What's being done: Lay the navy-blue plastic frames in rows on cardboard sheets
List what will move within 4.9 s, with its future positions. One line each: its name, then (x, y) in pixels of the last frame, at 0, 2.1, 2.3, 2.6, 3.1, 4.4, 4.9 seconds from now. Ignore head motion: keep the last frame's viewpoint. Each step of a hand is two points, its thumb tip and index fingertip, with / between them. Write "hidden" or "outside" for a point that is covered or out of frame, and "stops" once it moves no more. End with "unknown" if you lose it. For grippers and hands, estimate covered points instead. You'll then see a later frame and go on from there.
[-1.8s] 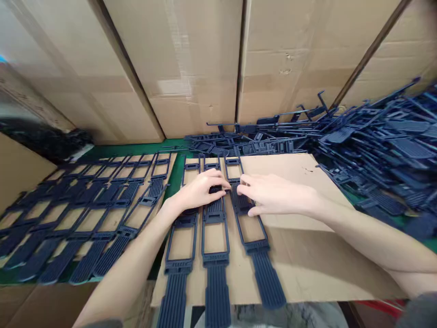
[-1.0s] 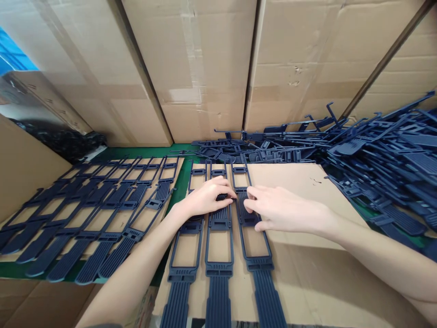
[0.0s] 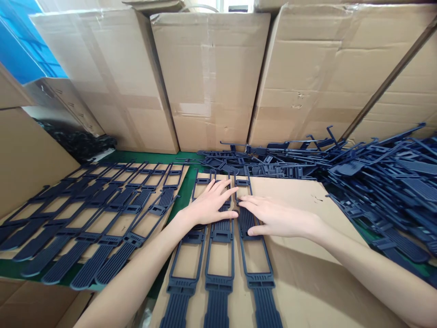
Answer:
left hand: (238, 217)/(239, 190) (233, 203)/(234, 189) (233, 202)/(238, 189) (234, 203)/(240, 194) (233, 204)/(241, 190) (237, 210)/(242, 209) (242, 214)/(251, 204)

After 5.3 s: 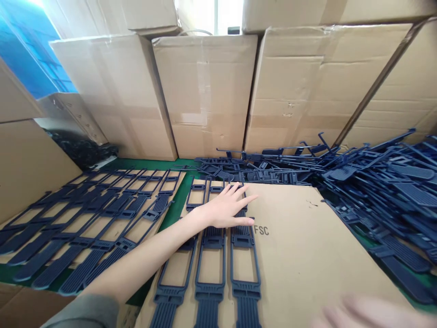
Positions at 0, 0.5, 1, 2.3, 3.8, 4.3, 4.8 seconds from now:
navy-blue plastic frame with ribbed paddle: hidden hidden (262, 175) (283, 187) (264, 209) stops

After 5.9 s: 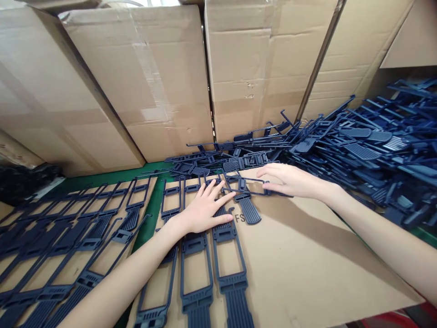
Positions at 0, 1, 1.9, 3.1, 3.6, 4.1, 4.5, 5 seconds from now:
navy-blue plastic frame with ribbed paddle: (273, 187) (310, 262) (301, 286) (280, 271) (279, 272) (276, 275) stops
right hand: (265, 186)/(258, 183) (316, 246)/(309, 245) (295, 260)/(282, 255) (294, 268)/(281, 260) (290, 276)/(274, 267) (288, 278)/(272, 268) stops

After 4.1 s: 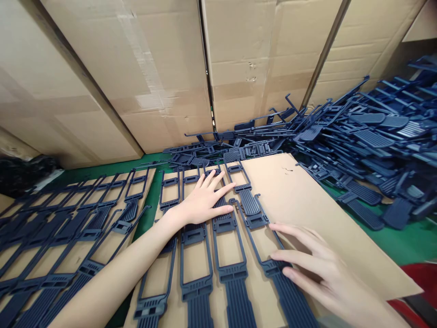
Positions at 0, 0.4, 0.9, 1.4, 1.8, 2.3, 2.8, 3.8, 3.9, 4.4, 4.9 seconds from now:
navy-blue plastic frame with ribbed paddle: hidden hidden hidden hidden hidden hidden (261, 150) (345, 185) (345, 185) (289, 190) (273, 188)
right hand: (287, 268)/(271, 258) (288, 269)/(270, 258) (287, 270)/(269, 256) (286, 268)/(269, 254) (321, 270)/(299, 253) (257, 148)/(252, 145) (255, 142)/(252, 144) (310, 153)/(310, 148) (316, 157)/(315, 151) (269, 171)/(260, 161) (261, 167)/(265, 161)

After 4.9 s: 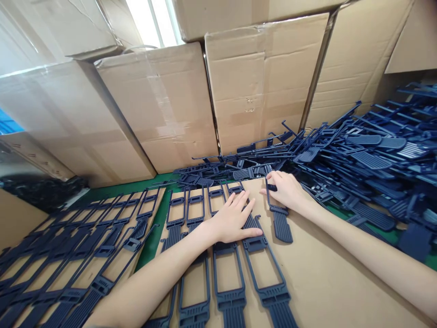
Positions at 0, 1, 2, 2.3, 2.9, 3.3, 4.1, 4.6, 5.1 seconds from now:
navy-blue plastic frame with ribbed paddle: (278, 209) (279, 203) (266, 203) stops
right hand: (264, 187)/(268, 181) (271, 183)/(261, 183) (263, 189)/(253, 187) (261, 190)/(252, 187) (259, 193)/(252, 185) (268, 184)/(262, 179) (267, 188)/(260, 188) (249, 148)/(243, 144) (219, 158)/(217, 153)

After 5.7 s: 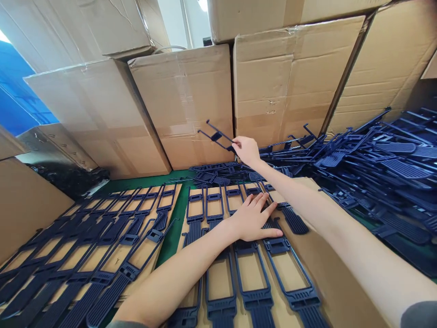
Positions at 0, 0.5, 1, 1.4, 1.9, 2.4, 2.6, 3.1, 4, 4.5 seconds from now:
navy-blue plastic frame with ribbed paddle: (240, 154) (348, 213) (384, 288) (347, 277) (345, 277) (343, 285) (342, 286) (340, 285) (333, 280) (332, 280)
right hand: (235, 145)/(232, 144) (341, 195)/(336, 187) (375, 262)/(368, 252) (349, 259)/(341, 248) (345, 256)/(335, 244) (339, 256)/(327, 244) (337, 255)/(324, 245) (337, 251)/(324, 243) (325, 257)/(308, 239) (325, 256)/(308, 239)

